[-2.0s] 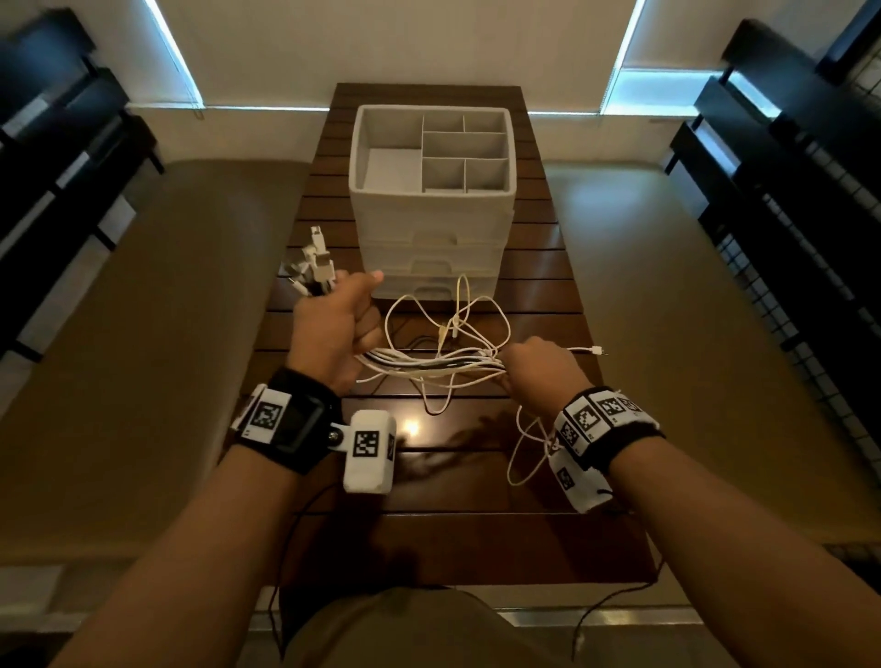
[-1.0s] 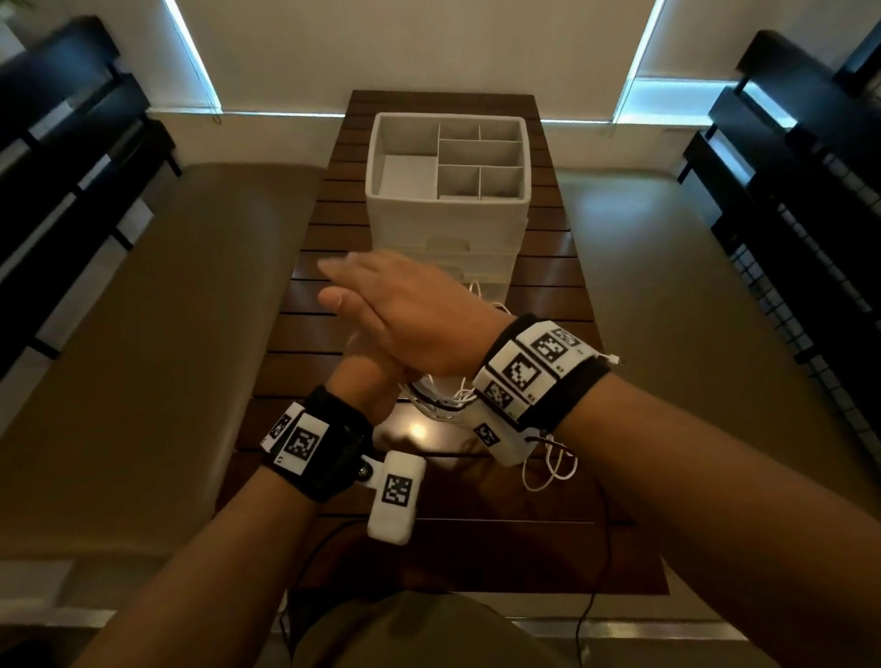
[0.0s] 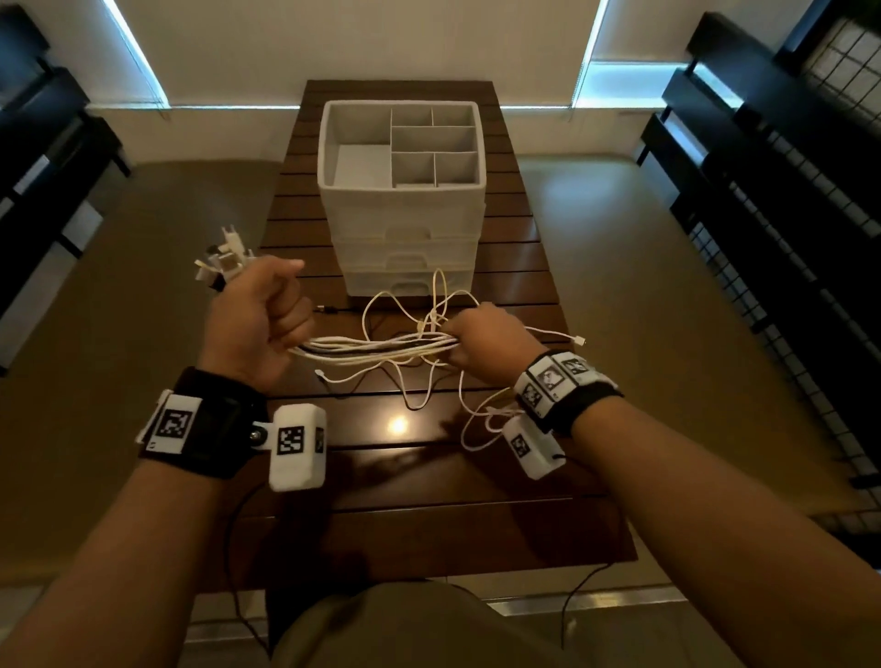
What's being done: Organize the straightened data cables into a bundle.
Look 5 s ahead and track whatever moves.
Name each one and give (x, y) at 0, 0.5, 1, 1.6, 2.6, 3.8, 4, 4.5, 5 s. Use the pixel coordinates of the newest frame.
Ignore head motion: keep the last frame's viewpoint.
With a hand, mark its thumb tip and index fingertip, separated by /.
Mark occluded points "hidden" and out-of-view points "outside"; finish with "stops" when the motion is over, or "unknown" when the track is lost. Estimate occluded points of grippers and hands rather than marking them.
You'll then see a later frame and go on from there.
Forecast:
bundle of white and black data cables: (365, 348) (393, 325) (369, 331) (341, 289) (291, 242) (275, 235) (272, 235) (291, 260) (307, 243)
left hand: (296, 268)/(250, 298) (307, 274)/(272, 307) (413, 321)/(409, 318) (338, 302)/(330, 318) (239, 233)/(241, 256) (141, 213)/(162, 248) (168, 213)/(179, 249) (295, 239)/(281, 267) (254, 252)/(253, 276)
right hand: (434, 353)/(448, 359) (512, 285)/(532, 299) (415, 286)/(421, 292) (454, 295)/(471, 302) (504, 333)/(522, 350) (538, 336)/(549, 344) (547, 376)/(561, 373) (321, 275)/(329, 191) (456, 263)/(478, 278)

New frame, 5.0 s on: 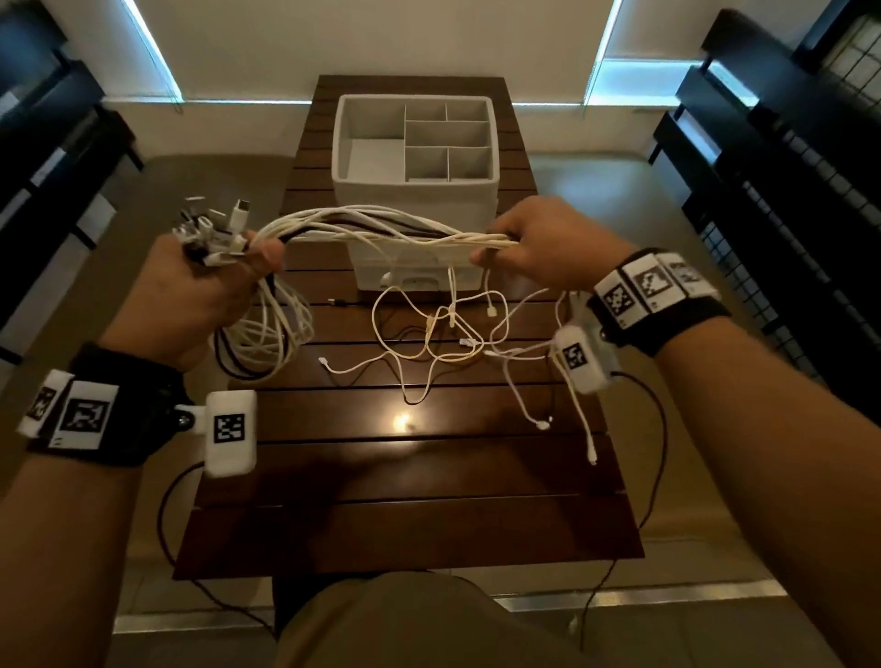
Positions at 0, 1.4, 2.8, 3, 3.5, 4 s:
bundle of white and black data cables: (324, 234) (381, 337) (292, 266) (302, 275) (362, 310) (372, 334)
left hand: (273, 241)/(271, 265) (408, 349)/(405, 329) (236, 258)/(241, 288) (270, 280)/(240, 311) (365, 320)/(342, 339) (365, 258)/(373, 262)
right hand: (470, 256)/(491, 272) (448, 340)/(456, 344) (510, 308)/(547, 319) (519, 313)/(543, 321) (393, 340)/(386, 225) (428, 285)/(430, 284)

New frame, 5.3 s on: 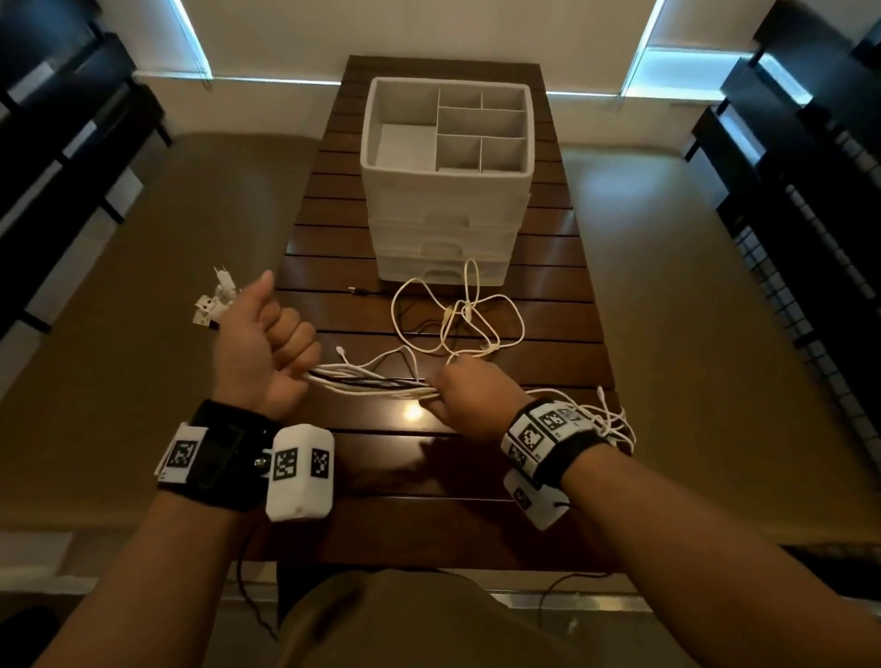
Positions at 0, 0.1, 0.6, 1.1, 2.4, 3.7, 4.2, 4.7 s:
bundle of white and black data cables: (374, 383) (374, 385) (419, 394) (428, 386) (439, 343) (428, 372) (382, 328) (384, 300)
white data cable: (457, 314) (457, 314) (445, 316) (452, 318) (441, 305) hidden hidden hidden
left hand: (273, 278)/(259, 336) (283, 283)/(265, 335) (342, 300)/(315, 345) (355, 286)/(336, 330) (436, 267)/(449, 290) unknown
right hand: (421, 396)/(436, 400) (413, 406)/(433, 404) (494, 300)/(481, 285) (498, 289)/(505, 290) (452, 263)/(450, 245) (331, 259)/(343, 277) (371, 355)/(405, 356) (448, 303)/(465, 307)

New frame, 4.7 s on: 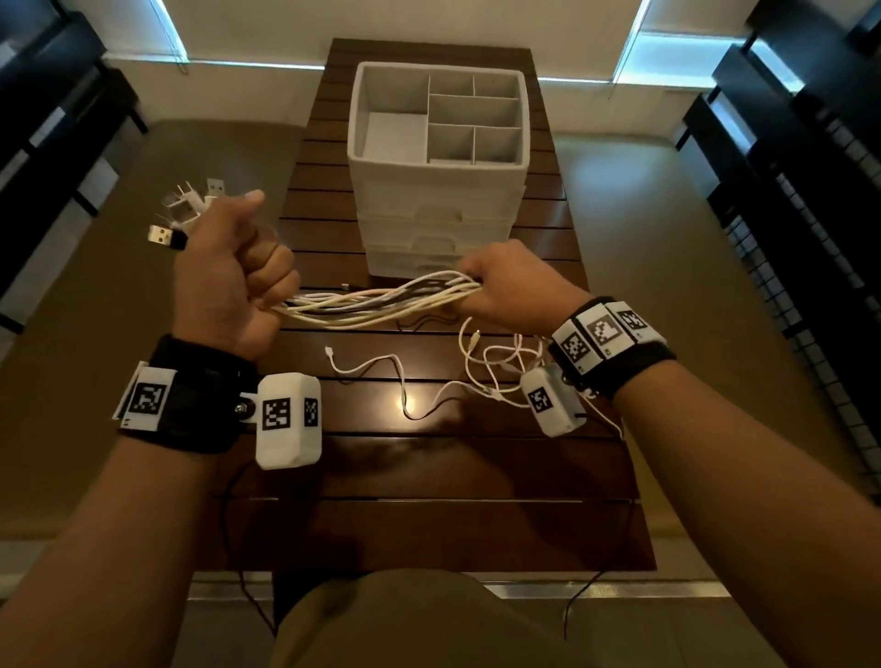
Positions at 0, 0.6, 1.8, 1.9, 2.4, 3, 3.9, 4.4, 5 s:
bundle of white and black data cables: (374, 302) (369, 329) (382, 323) (388, 322) (392, 325) (397, 333) (409, 326) (427, 335) (368, 312)
thin white data cable: (406, 390) (406, 390) (406, 390) (406, 390) (406, 390) (375, 394) (356, 224) hidden hidden
left hand: (263, 200)/(225, 255) (224, 219)/(179, 272) (201, 198)/(200, 257) (207, 191)/(218, 250) (281, 215)/(260, 254) (279, 215)/(280, 272) (430, 277)/(428, 269) (419, 283)/(416, 303) (352, 183)/(353, 222)
right hand: (442, 303)/(459, 307) (497, 307)/(507, 318) (536, 326)/(543, 281) (498, 289)/(499, 266) (439, 408)/(444, 395) (465, 403)/(469, 403) (386, 237)/(400, 231) (329, 163)/(342, 200) (326, 229)/(324, 210)

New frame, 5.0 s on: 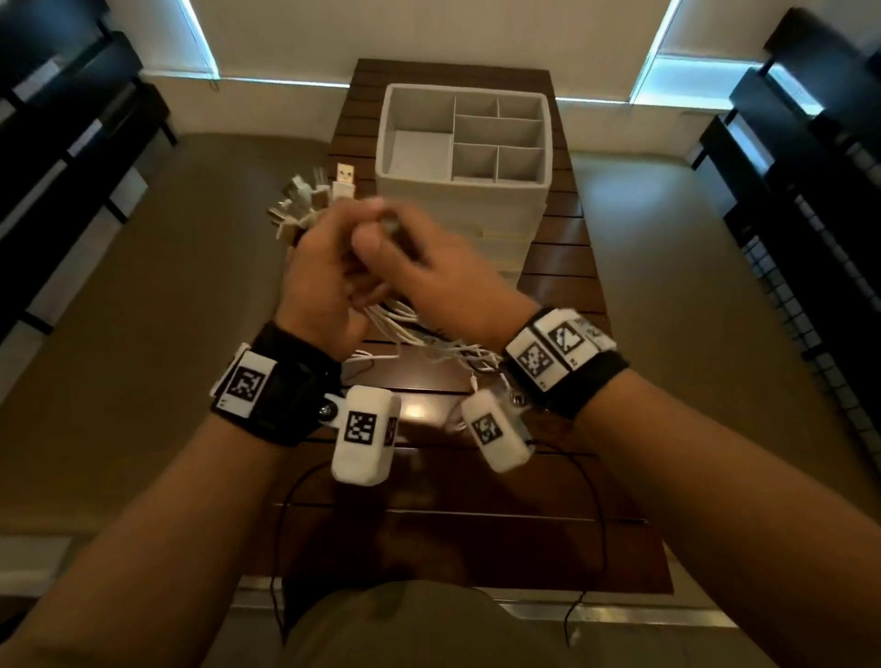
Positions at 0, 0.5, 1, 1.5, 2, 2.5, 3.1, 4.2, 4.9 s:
bundle of white and black data cables: (396, 324) (399, 306) (396, 322) (380, 334) (341, 282) (356, 313) (400, 359) (402, 363) (400, 366)
left hand: (387, 200)/(386, 237) (314, 182)/(272, 244) (289, 192)/(251, 255) (234, 212)/(215, 266) (106, 167)/(106, 241) (144, 181)/(123, 246) (385, 272)/(359, 293) (419, 363)/(410, 369) (358, 294)/(363, 327)
right hand: (361, 243)/(357, 225) (436, 332)/(452, 330) (456, 353)/(465, 365) (453, 376)/(473, 392) (473, 307)/(477, 324) (495, 349)/(503, 359) (476, 351)/(492, 354) (492, 372)/(520, 375) (444, 284)/(455, 288)

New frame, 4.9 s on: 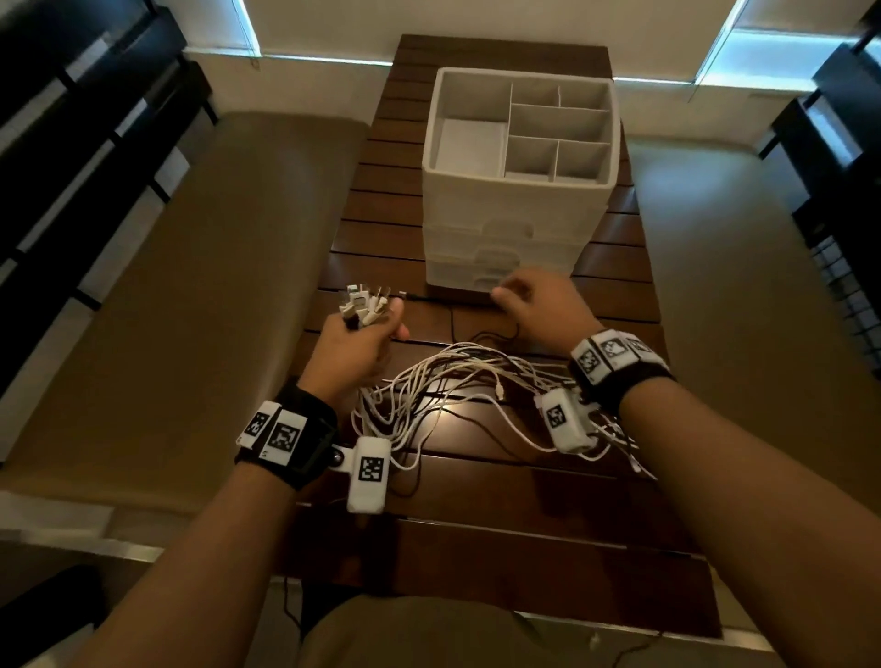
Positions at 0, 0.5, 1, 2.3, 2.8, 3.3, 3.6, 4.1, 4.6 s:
bundle of white and black data cables: (440, 379) (404, 379) (435, 363) (451, 437) (463, 447) (447, 357) (424, 322) (383, 266) (416, 344)
black data cable: (465, 317) (415, 305) (428, 274) hidden hidden hidden hidden hidden hidden
left hand: (400, 301)/(404, 335) (386, 285)/(390, 333) (451, 294)/(443, 312) (502, 370)/(489, 314) unknown
right hand: (490, 289)/(499, 293) (425, 313)/(424, 303) (441, 311)/(443, 309) (399, 276)/(388, 259) (366, 307)/(395, 328) (394, 338)/(405, 308) (407, 333)/(422, 344) (518, 318)/(533, 333) (493, 320)/(502, 330)

